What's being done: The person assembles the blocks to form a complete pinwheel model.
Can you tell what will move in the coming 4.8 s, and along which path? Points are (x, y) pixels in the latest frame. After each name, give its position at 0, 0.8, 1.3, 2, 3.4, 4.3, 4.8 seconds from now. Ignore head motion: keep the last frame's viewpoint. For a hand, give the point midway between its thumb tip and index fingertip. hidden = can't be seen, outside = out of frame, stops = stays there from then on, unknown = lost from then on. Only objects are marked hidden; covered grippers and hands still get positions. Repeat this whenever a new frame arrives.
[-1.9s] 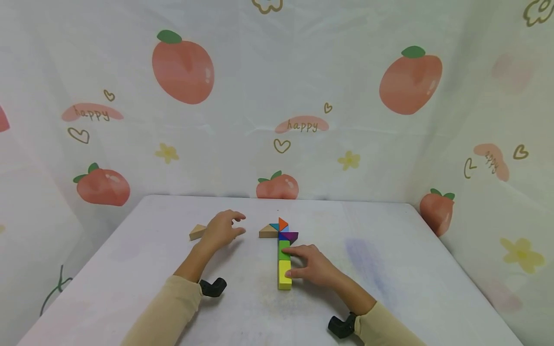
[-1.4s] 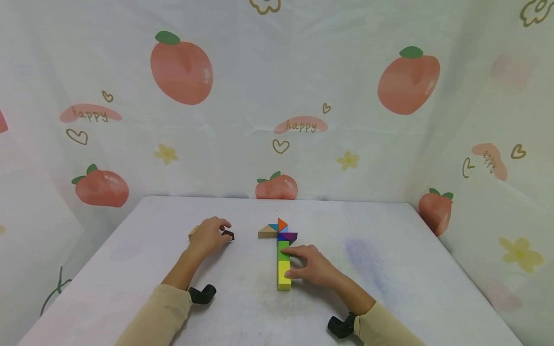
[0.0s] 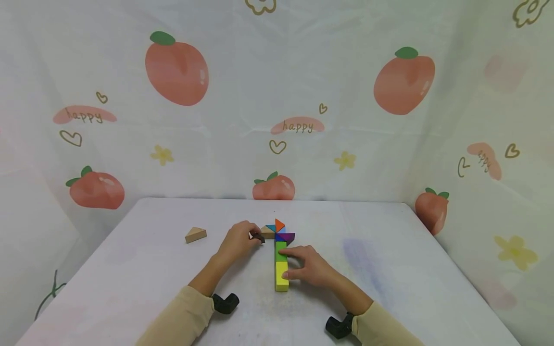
dark brown triangular block: (259, 237) (266, 243) (270, 241) stops
left hand: (257, 240) (261, 243) (265, 244) (266, 242) (233, 229) (200, 229) (196, 231)

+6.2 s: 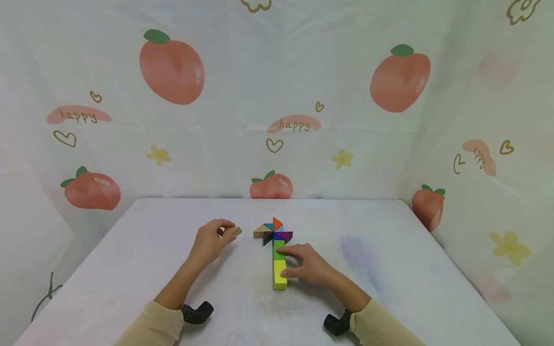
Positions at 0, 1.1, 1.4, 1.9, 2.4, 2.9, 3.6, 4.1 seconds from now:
natural wood triangular block: (231, 232) (257, 248) (259, 250) (259, 252) (266, 252) (268, 250) (269, 248) hidden
left hand: (231, 233) (258, 250) (258, 250) (255, 257) (265, 258) (268, 256) (268, 253) unknown

